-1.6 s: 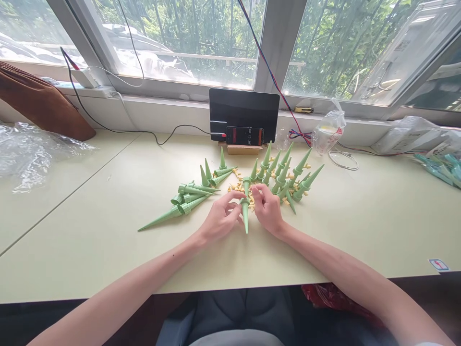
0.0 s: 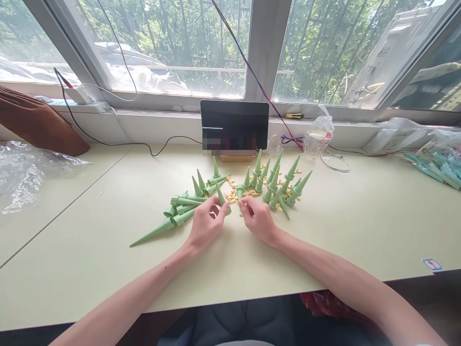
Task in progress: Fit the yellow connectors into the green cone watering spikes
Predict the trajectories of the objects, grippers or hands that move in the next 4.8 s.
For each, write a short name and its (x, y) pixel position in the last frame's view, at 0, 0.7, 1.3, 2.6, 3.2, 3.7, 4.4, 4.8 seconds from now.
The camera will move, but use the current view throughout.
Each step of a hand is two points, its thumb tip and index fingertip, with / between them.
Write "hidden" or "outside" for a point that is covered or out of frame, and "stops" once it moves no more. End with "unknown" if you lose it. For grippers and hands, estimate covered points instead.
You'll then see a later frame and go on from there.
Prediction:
green cone watering spike: (221, 197) (221, 197) (224, 198) (240, 191) (262, 177) stops
green cone watering spike: (193, 199) (193, 199) (193, 199) (193, 199) (193, 199) (193, 199) (204, 197) (210, 196)
green cone watering spike: (239, 192) (239, 192) (235, 192) hidden (227, 195) stops
bunch of small yellow connectors: (233, 197) (242, 202) (239, 207) (235, 222) (235, 223) (236, 223) (234, 219) (233, 220)
left hand: (230, 204)/(227, 207) (231, 202)/(226, 209) (234, 205)/(230, 210) (243, 194)/(240, 196) (261, 195)/(251, 199) (259, 196)/(260, 193) (216, 193)/(218, 190) (215, 197)/(219, 188)
right hand: (241, 204)/(239, 208) (238, 205)/(239, 194) (234, 209)/(233, 198) (226, 226)/(224, 220) (227, 225)/(229, 226) (228, 225)/(228, 226) (229, 224)/(222, 219) (233, 216)/(227, 217)

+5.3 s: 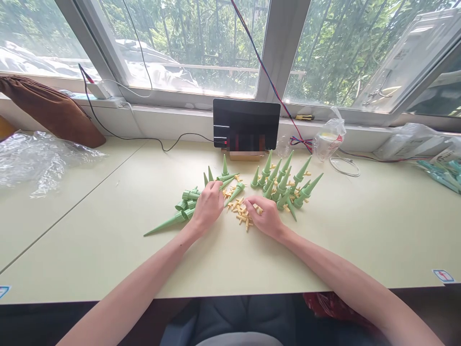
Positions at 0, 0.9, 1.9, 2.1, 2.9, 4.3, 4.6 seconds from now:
green cone watering spike: (225, 185) (226, 186) (229, 180) stops
left hand: (220, 192)/(225, 186) (222, 193)/(226, 189) (226, 190)/(227, 187) (232, 191)/(229, 188) (237, 191)/(232, 184) (238, 191)/(233, 189) (239, 192)/(235, 190)
right hand: (247, 203)/(244, 207) (245, 207)/(261, 218) (243, 211)/(259, 226) (241, 217)/(256, 231) (237, 224)/(248, 233) (248, 205)/(241, 197) (248, 204)/(243, 199)

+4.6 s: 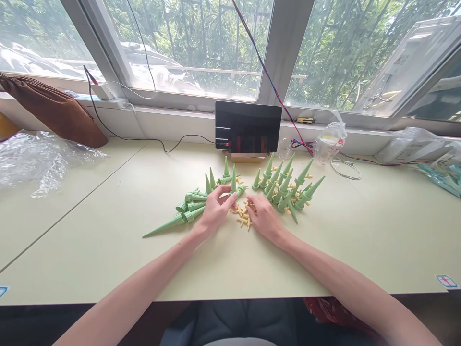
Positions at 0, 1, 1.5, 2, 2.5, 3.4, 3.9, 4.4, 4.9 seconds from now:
green cone watering spike: (233, 184) (235, 185) (236, 186) (233, 185) (233, 186) (235, 187) (240, 191) stops
left hand: (240, 193)/(237, 192) (243, 197)/(236, 192) (243, 199)/(236, 192) (241, 196)/(236, 191) (241, 197)/(236, 192) (243, 198)/(237, 193) (248, 204)/(240, 197) (248, 205)/(242, 201) (248, 205)/(243, 201)
right hand: (249, 206)/(244, 200) (249, 205)/(242, 199) (248, 206)/(244, 200) (248, 205)/(243, 200) (252, 203)/(243, 201) (255, 198)/(249, 203) (257, 198)/(252, 202) (256, 200)/(251, 200) (253, 203)/(248, 203)

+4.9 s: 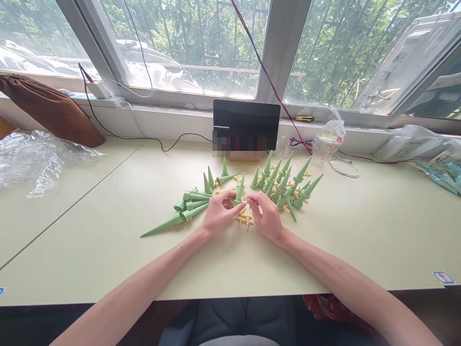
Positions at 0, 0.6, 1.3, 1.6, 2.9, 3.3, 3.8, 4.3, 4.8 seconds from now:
right hand: (252, 201)/(246, 202) (251, 202)/(245, 203) (249, 203)/(246, 205) (248, 203)/(245, 205) (247, 204)/(248, 211) (248, 203)/(251, 213) (250, 203)/(252, 213) (251, 202)/(249, 205) (250, 203)/(248, 206)

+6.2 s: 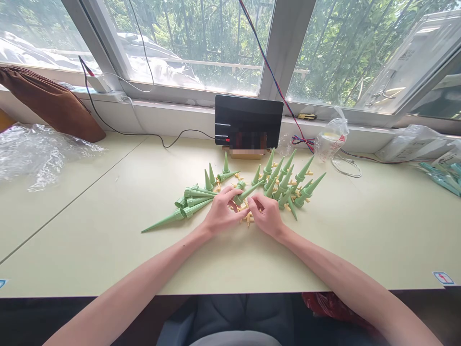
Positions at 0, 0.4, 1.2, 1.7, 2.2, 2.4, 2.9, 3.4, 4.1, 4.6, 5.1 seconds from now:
left hand: (248, 208)/(247, 195) (248, 208)/(248, 196) (249, 211)/(250, 197) (251, 212)/(251, 197) (245, 196)/(247, 192) (242, 193)/(247, 193) (244, 196)/(247, 196) (245, 197)/(247, 197) (246, 198)/(248, 196) (246, 198)/(248, 196) (249, 201)/(249, 193)

